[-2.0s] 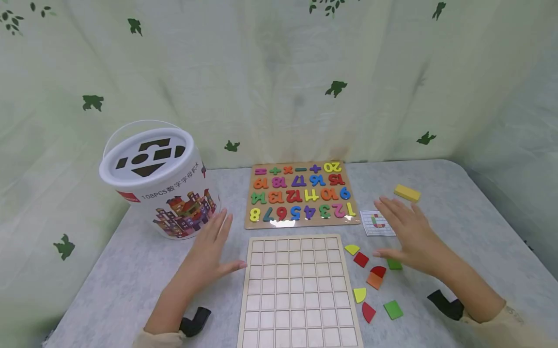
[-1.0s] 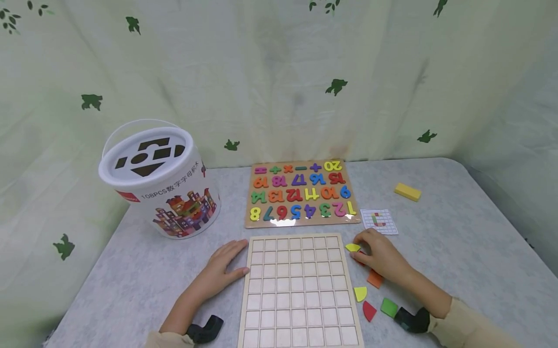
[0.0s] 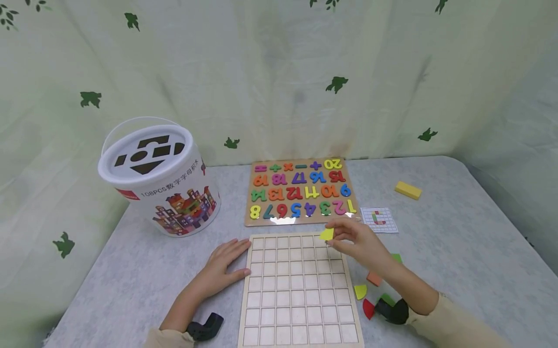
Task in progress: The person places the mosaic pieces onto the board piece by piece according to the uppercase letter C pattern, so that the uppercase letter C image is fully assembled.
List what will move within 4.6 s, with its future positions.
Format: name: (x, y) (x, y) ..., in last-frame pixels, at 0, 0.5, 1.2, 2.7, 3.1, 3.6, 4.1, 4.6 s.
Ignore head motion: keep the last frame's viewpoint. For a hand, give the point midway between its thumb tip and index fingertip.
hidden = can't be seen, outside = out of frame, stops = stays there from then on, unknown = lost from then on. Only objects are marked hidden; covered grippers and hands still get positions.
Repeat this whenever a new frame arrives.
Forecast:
yellow quarter-circle tile: (327, 234) (285, 238) (284, 255) stops
red square tile: (362, 257) (362, 257) (362, 257) (362, 257) (362, 257) (362, 255) (347, 243) (305, 243)
right hand: (318, 234) (279, 239) (275, 254) (326, 241) (349, 252) (350, 258) (335, 245) (294, 246)

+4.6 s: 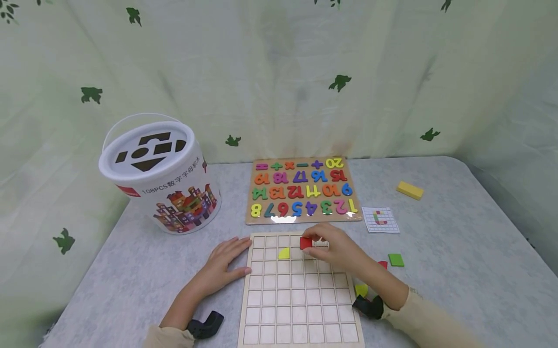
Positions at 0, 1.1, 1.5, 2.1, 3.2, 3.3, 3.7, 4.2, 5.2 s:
red square tile: (306, 243) (296, 253) stops
yellow quarter-circle tile: (362, 290) (362, 290) (362, 290) (362, 290) (352, 267) (348, 263) (321, 247) (309, 248) (308, 253)
right hand: (295, 246) (286, 254) (295, 250) (338, 278) (339, 269) (335, 265) (308, 244) (300, 249) (299, 253)

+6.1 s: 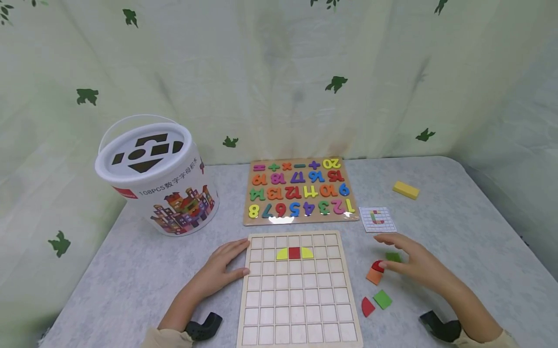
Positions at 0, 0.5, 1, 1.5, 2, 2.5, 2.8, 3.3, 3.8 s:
green square tile: (393, 258) (394, 259) (376, 251) (322, 246) (284, 254) (285, 266) stops
right hand: (366, 250) (382, 262) (365, 253) (313, 247) (276, 255) (276, 266) (275, 266) (274, 267) (303, 257)

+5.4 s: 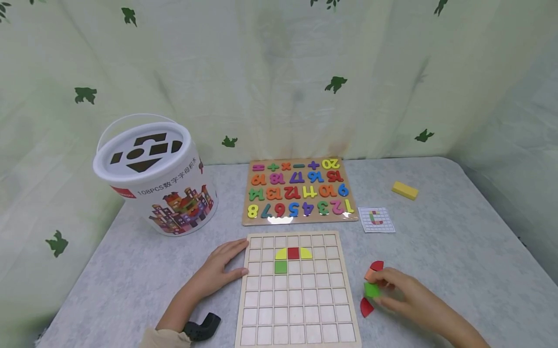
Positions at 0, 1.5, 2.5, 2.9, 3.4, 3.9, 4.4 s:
green square tile: (372, 290) (283, 272) (281, 281) stops
right hand: (361, 290) (275, 274) (273, 283) (274, 279) (315, 260) (361, 262) (367, 261)

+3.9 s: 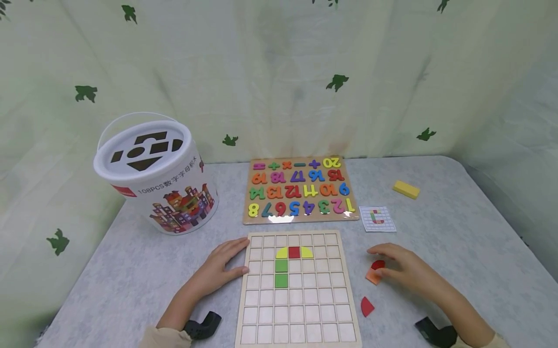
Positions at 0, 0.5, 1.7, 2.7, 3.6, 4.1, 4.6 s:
red quarter-circle tile: (378, 265) (379, 259) (330, 278) (285, 295) stops
right hand: (362, 262) (368, 261) (316, 271) (275, 293) (273, 297) (311, 286) (357, 273)

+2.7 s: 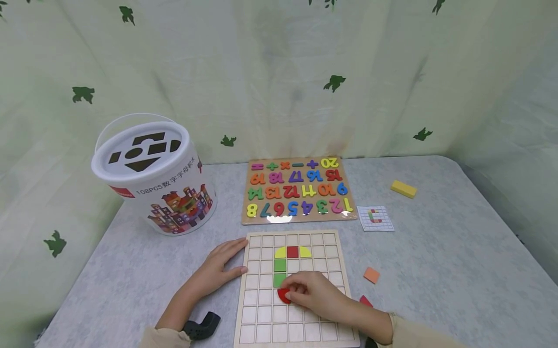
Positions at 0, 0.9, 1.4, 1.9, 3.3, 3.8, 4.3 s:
orange square tile: (371, 276) (371, 276) (371, 276) (371, 276) (334, 283) (303, 299) (296, 295)
right hand: (274, 293) (272, 297) (310, 285) (355, 272) (325, 284) (293, 300) (285, 297)

